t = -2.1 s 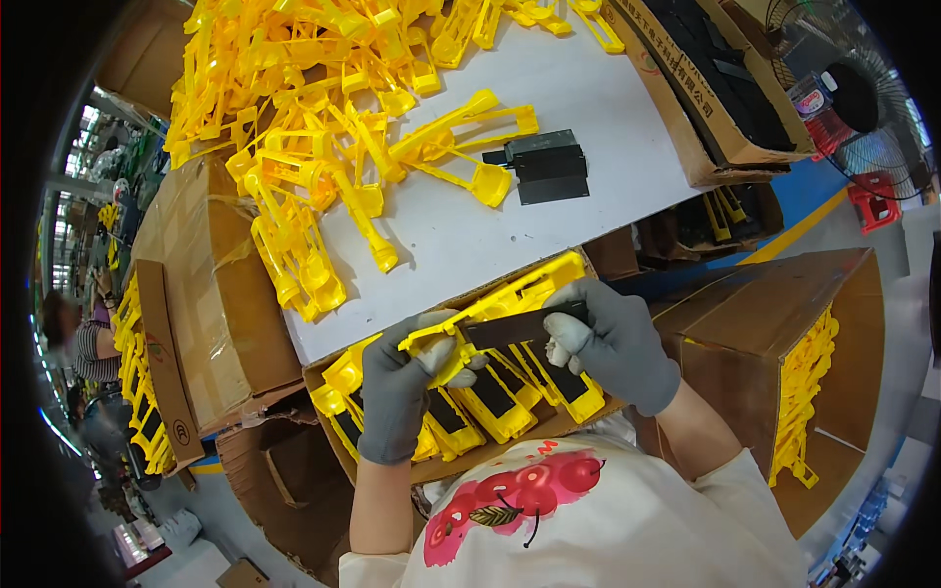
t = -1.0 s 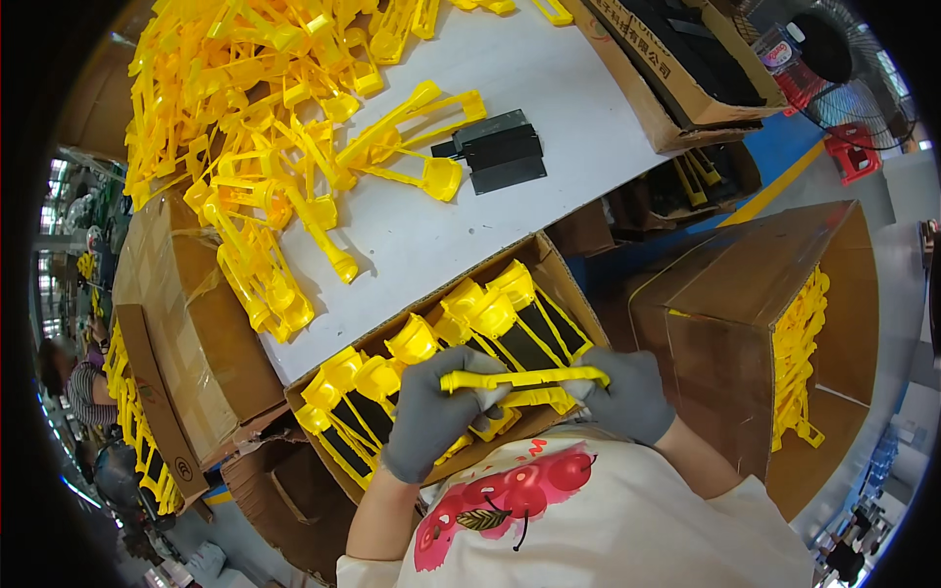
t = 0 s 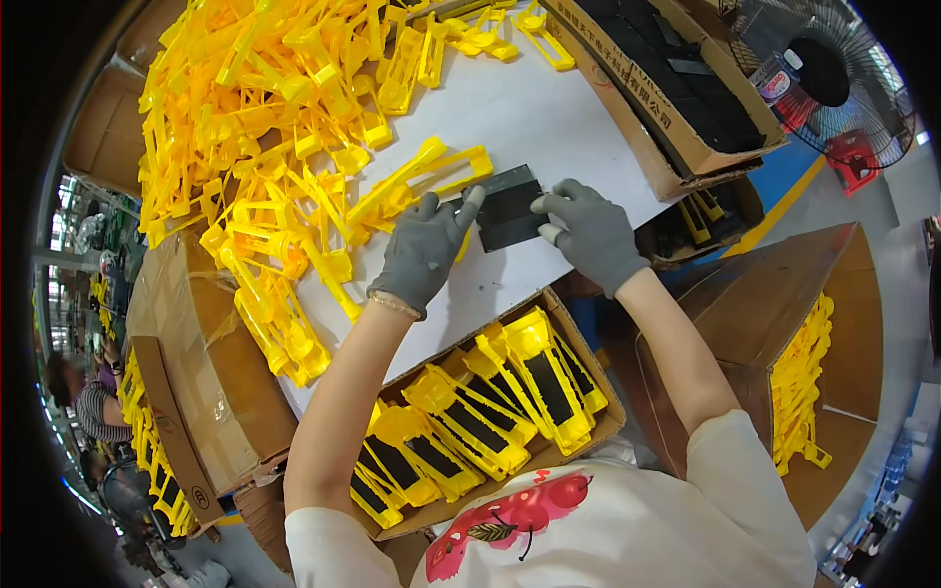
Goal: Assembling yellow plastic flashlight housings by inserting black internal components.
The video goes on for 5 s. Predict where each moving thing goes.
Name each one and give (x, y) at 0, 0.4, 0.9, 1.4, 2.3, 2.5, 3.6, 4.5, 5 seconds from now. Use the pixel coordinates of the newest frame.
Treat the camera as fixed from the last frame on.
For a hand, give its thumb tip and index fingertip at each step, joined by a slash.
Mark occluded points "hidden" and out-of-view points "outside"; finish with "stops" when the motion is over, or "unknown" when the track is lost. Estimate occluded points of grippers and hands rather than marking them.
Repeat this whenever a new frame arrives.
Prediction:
yellow plastic housing: (429, 231) (396, 246) (431, 361) (467, 380) (505, 418) (507, 407) (501, 457) (482, 409) (482, 409)
yellow plastic housing: (397, 179) (397, 179) (397, 179) (397, 179) (397, 179) (397, 179) (397, 179) (388, 189) (358, 261)
black rectangular strip: (515, 232) (515, 235) (503, 357) (486, 390) (680, 379) (543, 420) hidden (485, 413) (485, 413)
black rectangular strip: hidden hidden (508, 214) (508, 214) (508, 214) (508, 214) (508, 214) (507, 217) (533, 237)
left hand: (436, 237)/(474, 192) (351, 270)/(347, 226) (392, 398)/(394, 371) (437, 418)/(439, 390) (465, 463)/(473, 401) (473, 447)/(481, 399) (481, 461)/(482, 445) (409, 191)/(440, 141) (320, 277)/(316, 257)
right hand: (546, 230)/(544, 209) (510, 240)/(505, 220) (521, 337)/(528, 312) (502, 385)/(506, 359) (743, 357)/(733, 332) (599, 411)/(594, 393) (547, 441)/(555, 421) (530, 223)/(530, 197) (551, 249)/(558, 245)

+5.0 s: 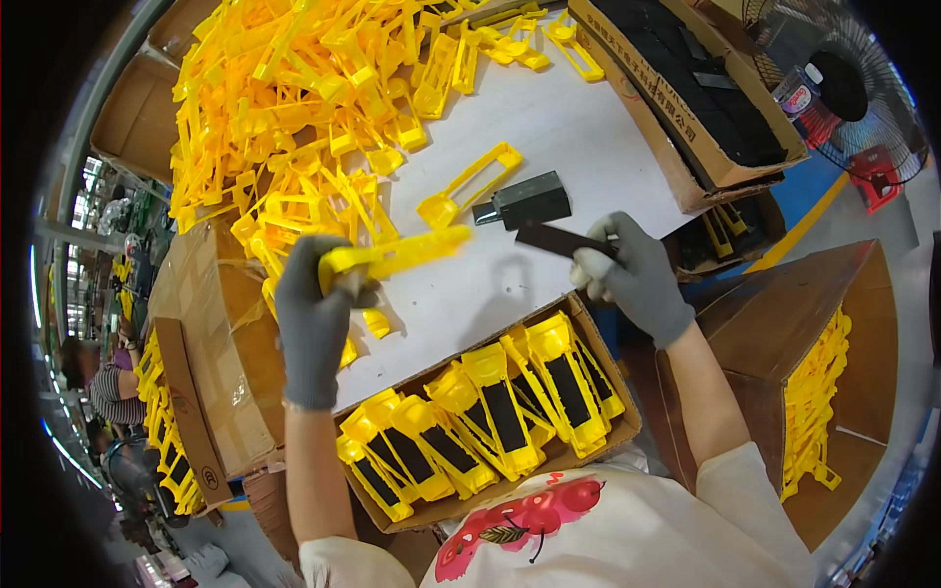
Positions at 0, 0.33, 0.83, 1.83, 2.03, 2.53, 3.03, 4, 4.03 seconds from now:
yellow plastic housing: (394, 254) (497, 342) (509, 358) (498, 423) (487, 422) stops
yellow plastic housing: (470, 185) (470, 185) (470, 185) (470, 185) (470, 185) (431, 195) (436, 341) (505, 407) (507, 411)
black rectangular strip: (563, 243) (519, 350) (524, 363) (500, 428) (492, 421) stops
black rectangular strip: (535, 209) (535, 209) (535, 209) (535, 209) (535, 209) (539, 215) (537, 257) hidden hidden
left hand: (354, 269)/(351, 249) (455, 374)/(460, 348) (474, 391)/(480, 369) (468, 400)/(448, 352) (450, 306)/(433, 261) (412, 207)/(410, 202) (398, 366)/(406, 343) (479, 423)/(479, 398) (482, 429)/(482, 404)
right hand: (580, 255)/(587, 251) (545, 349)/(544, 334) (541, 356)/(549, 340) (573, 314)/(580, 292) (582, 238)/(582, 216) (559, 226)/(563, 202) (565, 272)/(566, 264) (540, 395)/(539, 354) (545, 401)/(545, 366)

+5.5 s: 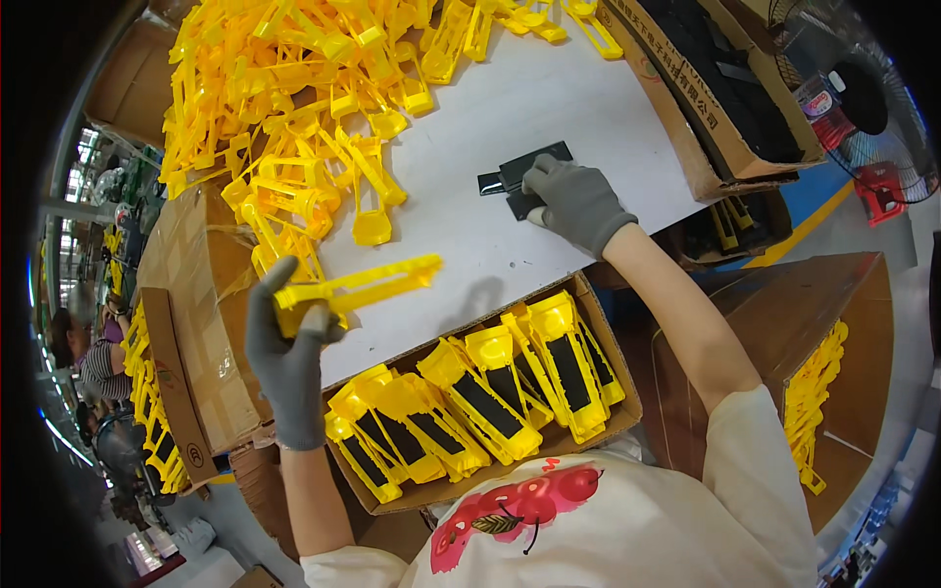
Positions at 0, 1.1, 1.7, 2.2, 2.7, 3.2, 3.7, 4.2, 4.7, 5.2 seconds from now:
yellow plastic housing: (357, 291) (490, 359) (502, 401) (472, 422) (530, 395) stops
yellow plastic housing: (369, 197) (369, 197) (369, 197) (369, 197) (369, 198) (323, 238) (359, 333) (442, 368) (465, 380) (477, 398)
yellow plastic housing: (376, 169) (376, 169) (376, 169) (376, 169) (376, 169) (369, 206) (357, 230) stops
black rectangular strip: (538, 194) (508, 369) (514, 403) (476, 424) (533, 399) stops
black rectangular strip: hidden (536, 212) (536, 212) (536, 212) (548, 204) (554, 215) (526, 232) (511, 351) (492, 379) (497, 391)
left hand: (316, 310)/(301, 272) (453, 396)/(457, 363) (480, 420)/(480, 395) (442, 416)/(440, 401) (385, 236)/(364, 221) (307, 258)/(301, 244) (338, 366)/(333, 330) (410, 392)/(417, 360) (447, 401)/(454, 371) (463, 413)/(461, 388)
right hand: (538, 208)/(536, 183) (525, 360)/(533, 336) (545, 393)/(551, 352) (566, 405)/(572, 352) (572, 211)/(571, 195) (567, 225)/(575, 204) (531, 238)/(534, 217) (549, 323)/(545, 287) (506, 365)/(520, 334) (534, 369)/(526, 322)

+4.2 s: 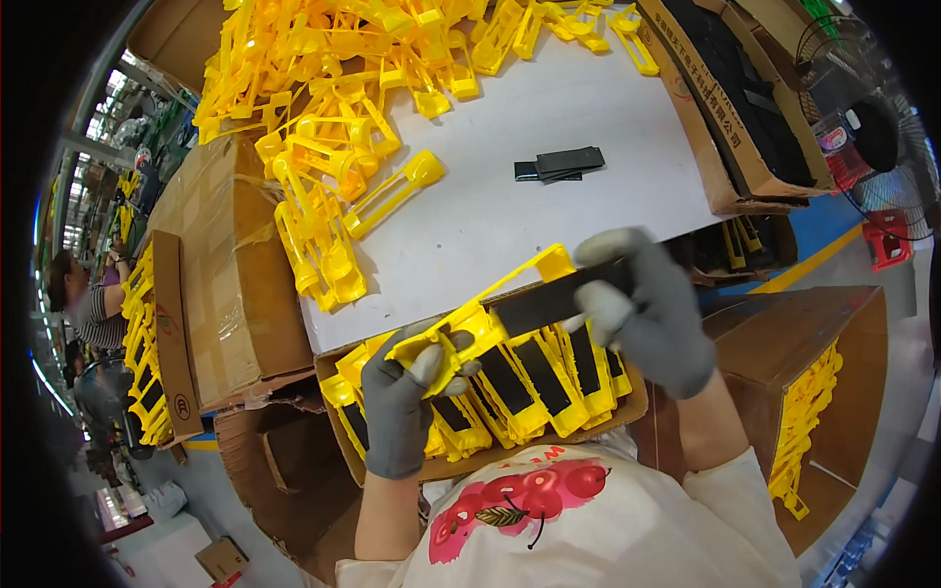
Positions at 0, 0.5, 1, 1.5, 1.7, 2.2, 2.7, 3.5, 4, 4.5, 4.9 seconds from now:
yellow plastic housing: (482, 316) (502, 331) (504, 358) (402, 418) (437, 400) (454, 414) stops
yellow plastic housing: (394, 193) (394, 193) (394, 193) (394, 193) (394, 193) (394, 193) (389, 201) (436, 291) (505, 318) (506, 360) (387, 383)
black rectangular strip: (556, 300) (522, 339) (520, 358) (412, 419) (446, 410) (460, 423) stops
black rectangular strip: (569, 159) (569, 159) (569, 159) (569, 159) (569, 159) (569, 159) (568, 163) (568, 253) (518, 332) (522, 368) (396, 382)
left hand: (432, 351)/(441, 323) (467, 365)/(476, 337) (480, 380)/(480, 356) (374, 420)/(369, 401) (416, 390)/(388, 343) (420, 354)/(396, 298) (448, 167)/(414, 180) (394, 318)/(403, 290) (465, 357)/(472, 327) (483, 379)/(484, 350) (352, 404)/(350, 379)
right hand: (584, 289)/(581, 258) (531, 333)/(547, 306) (554, 344)/(551, 299) (513, 403)/(508, 329) (502, 436)/(490, 368) (516, 417)/(516, 371) (581, 170)/(583, 143) (584, 251)/(582, 246) (527, 325)/(544, 309) (549, 352)/(555, 304) (522, 356)/(527, 303)

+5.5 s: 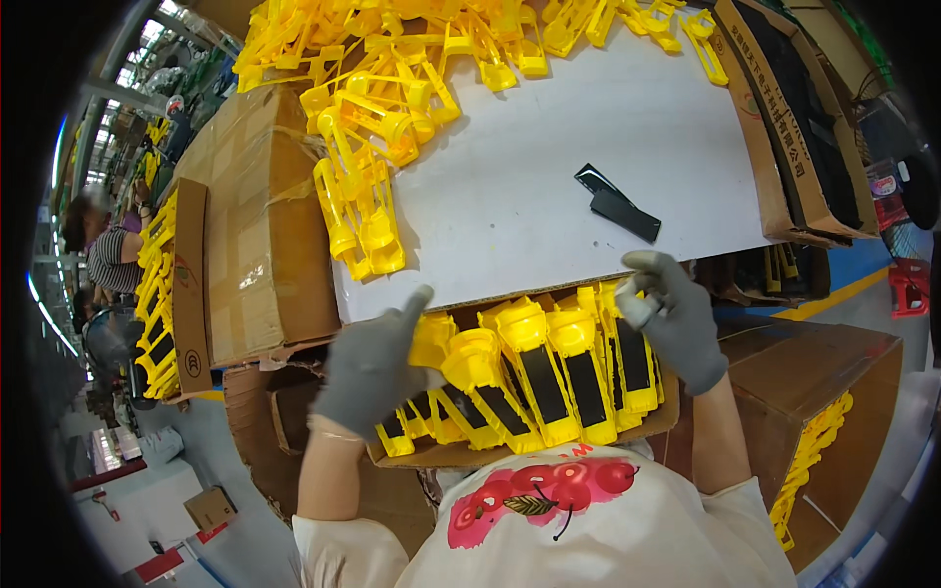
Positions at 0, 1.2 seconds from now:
yellow plastic housing: (370, 198) (474, 307)
black rectangular strip: (625, 216) (537, 316)
left hand: (425, 368)/(413, 299) (422, 338)/(426, 311)
right hand: (621, 295)/(627, 259) (580, 308)/(581, 291)

